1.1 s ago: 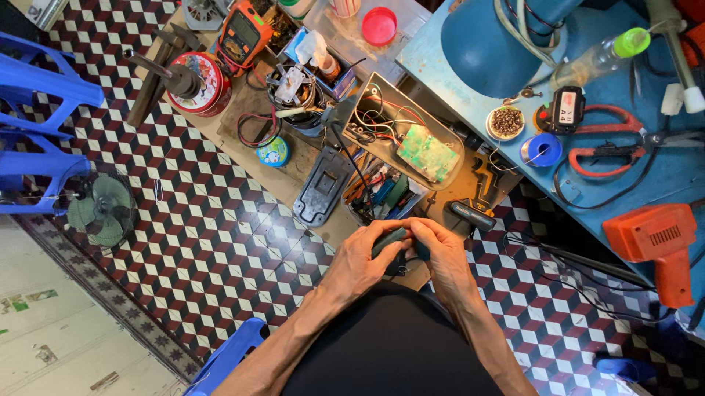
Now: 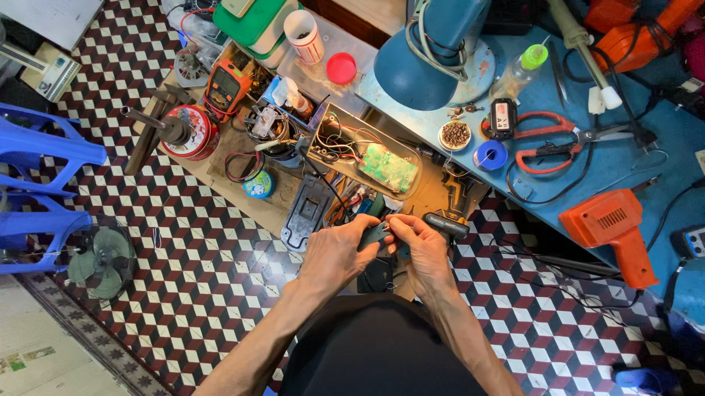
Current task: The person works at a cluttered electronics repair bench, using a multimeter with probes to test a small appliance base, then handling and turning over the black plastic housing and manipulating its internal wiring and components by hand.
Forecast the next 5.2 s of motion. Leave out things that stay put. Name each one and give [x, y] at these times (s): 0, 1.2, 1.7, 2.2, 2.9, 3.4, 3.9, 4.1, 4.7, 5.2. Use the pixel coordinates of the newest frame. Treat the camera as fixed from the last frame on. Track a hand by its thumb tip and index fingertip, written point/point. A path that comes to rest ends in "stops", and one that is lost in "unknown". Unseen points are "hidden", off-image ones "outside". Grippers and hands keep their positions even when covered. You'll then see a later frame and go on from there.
dark green tool case body: [372, 236] [304, 253] [280, 259] [274, 276] [265, 275] [289, 272] [294, 268] [299, 261] [286, 222] [288, 266]
dark green tool case cap: [403, 250] hidden hidden hidden hidden hidden [334, 285] [343, 285] [376, 350] hidden
thin metal needle tool: hidden hidden hidden [305, 259] [300, 252] [319, 257] [330, 257] [335, 253] [379, 329] hidden
left hand: [376, 246]/[371, 223] [306, 251]/[320, 247] [289, 253]/[304, 251] [291, 266]/[302, 266] [285, 257]/[298, 261] [303, 258]/[317, 261] [308, 258]/[325, 259] [313, 258]/[330, 261] [295, 206]/[310, 208] [305, 258]/[314, 265]
right hand: [396, 222]/[387, 218] [329, 235]/[329, 232] [309, 245]/[306, 243] [316, 255]/[310, 256] [304, 259]/[300, 256] [328, 258]/[328, 256] [352, 260]/[350, 258] [363, 259]/[363, 256] [407, 336]/[404, 331] [379, 317]/[379, 317]

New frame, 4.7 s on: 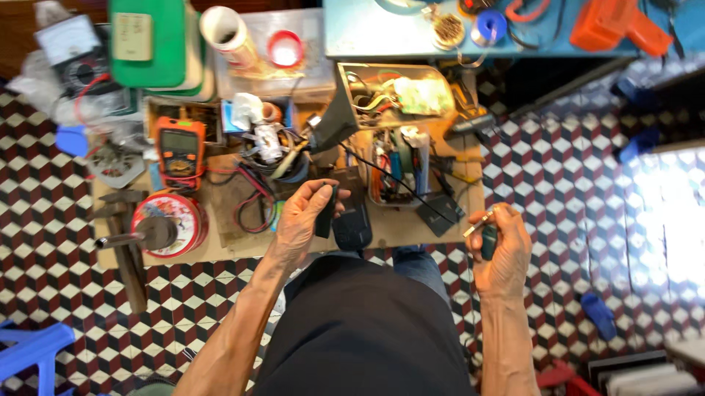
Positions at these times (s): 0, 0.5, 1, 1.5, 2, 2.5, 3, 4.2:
dark green tool case body: [326, 211] [360, 245] [376, 250] [383, 229] [393, 225] [392, 224] [367, 203] [223, 196]
dark green tool case cap: [489, 242] hidden hidden hidden [439, 236] [431, 235] [403, 224] [419, 236]
thin metal needle tool: [477, 225] hidden hidden hidden hidden hidden hidden [399, 223]
left hand: [324, 190]/[336, 183] [369, 225]/[378, 228] [386, 251]/[395, 231] [392, 232]/[402, 210] [403, 228]/[413, 204] [401, 226]/[411, 202] [373, 204]/[378, 184] [227, 190]/[208, 176]
right hand: [505, 210]/[497, 209] [443, 235]/[442, 236] [435, 219]/[444, 222] [433, 227]/[430, 224] [418, 220]/[418, 214] [411, 222]/[410, 212] [378, 218]/[377, 182] [398, 205]/[392, 211]

